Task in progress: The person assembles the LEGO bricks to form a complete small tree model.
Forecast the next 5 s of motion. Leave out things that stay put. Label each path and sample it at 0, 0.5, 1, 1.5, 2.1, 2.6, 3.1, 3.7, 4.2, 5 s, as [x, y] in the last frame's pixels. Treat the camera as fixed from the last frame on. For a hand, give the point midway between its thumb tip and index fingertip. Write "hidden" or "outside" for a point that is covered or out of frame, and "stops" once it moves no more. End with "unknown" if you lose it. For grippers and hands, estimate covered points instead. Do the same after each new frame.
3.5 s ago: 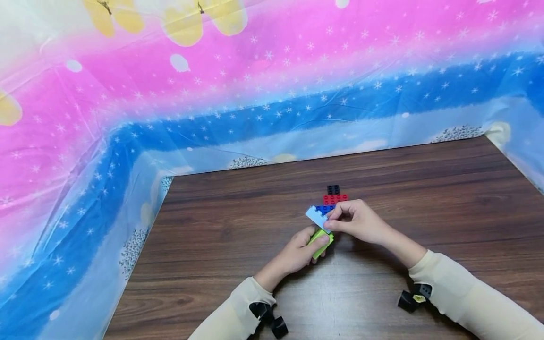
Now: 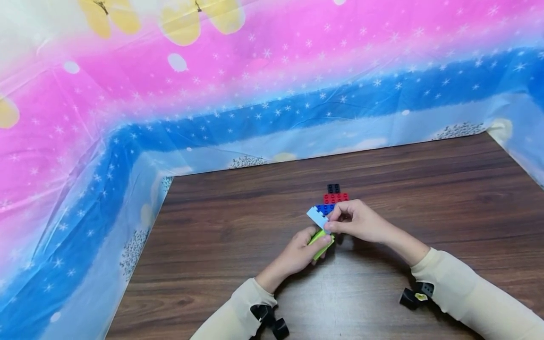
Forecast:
dark green brick: hidden [353, 227] [356, 222] [354, 229] [358, 252] [346, 228] [342, 229] stops
right hand: [321, 224] [325, 214] [341, 222] [345, 235] [345, 247] [336, 225] [331, 227] stops

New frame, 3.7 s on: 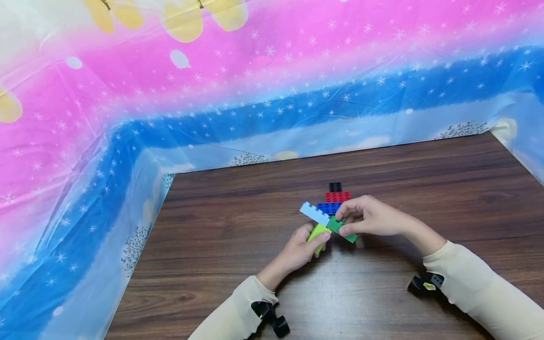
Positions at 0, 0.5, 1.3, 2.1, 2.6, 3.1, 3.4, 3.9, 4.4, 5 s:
dark green brick: [342, 230] [342, 230] [342, 230] [341, 231] [340, 228] [343, 240] [343, 245] stops
dark blue brick: [331, 209] [331, 209] [331, 209] [331, 209] [331, 209] [331, 209] [333, 215] [342, 226] [346, 231] [341, 227]
right hand: [330, 226] [330, 227] [330, 226] [328, 227] [327, 224] [330, 212] [328, 219] [332, 231] [333, 235] [335, 224]

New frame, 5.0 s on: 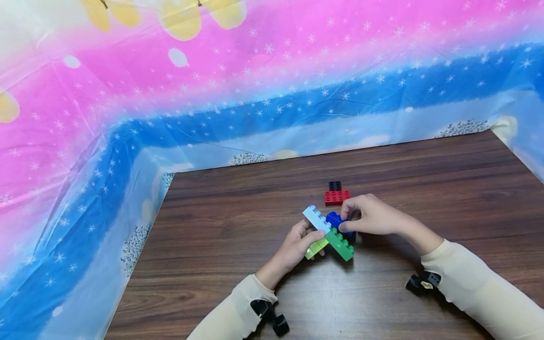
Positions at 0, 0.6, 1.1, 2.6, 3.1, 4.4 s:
dark blue brick: [340, 227] [337, 213] [333, 215] [328, 219] stops
right hand: [334, 223] [332, 213] [328, 214] [325, 218] stops

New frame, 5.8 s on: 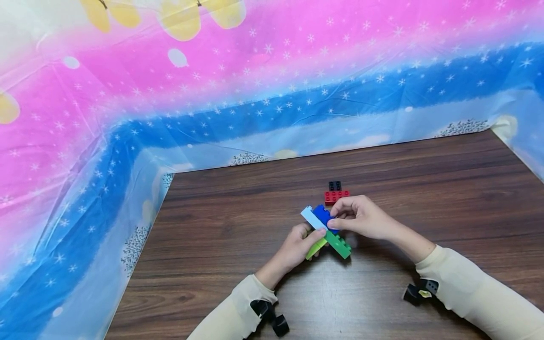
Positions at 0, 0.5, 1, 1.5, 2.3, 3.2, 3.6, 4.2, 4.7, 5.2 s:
lime green brick stack: [315, 246] [315, 246] [316, 247] [316, 246] [316, 248] [315, 247] [315, 247] [315, 244] [309, 236] [310, 237]
light blue brick: [313, 220] [313, 220] [313, 220] [313, 220] [314, 220] [314, 221] [314, 221] [314, 220] [303, 214] [304, 215]
dark green brick: [337, 245] [338, 245] [338, 245] [338, 246] [338, 246] [337, 246] [338, 246] [338, 244] [331, 230] [333, 233]
dark blue brick: [326, 219] [326, 219] [326, 219] [326, 220] [326, 220] [326, 221] [326, 221] [328, 220] [314, 210] [316, 212]
right hand: [322, 220] [323, 220] [323, 221] [323, 221] [323, 221] [322, 222] [323, 221] [325, 211] [336, 210] [336, 218]

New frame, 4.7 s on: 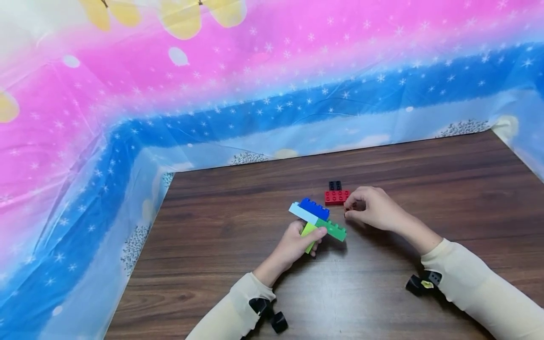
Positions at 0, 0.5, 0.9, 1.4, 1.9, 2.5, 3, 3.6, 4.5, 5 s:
small orange brick: [348, 210] [348, 217] [341, 216] [336, 218] [334, 220] stops
right hand: [336, 210] [336, 218] [331, 216] [326, 218] [326, 219] [324, 220] stops

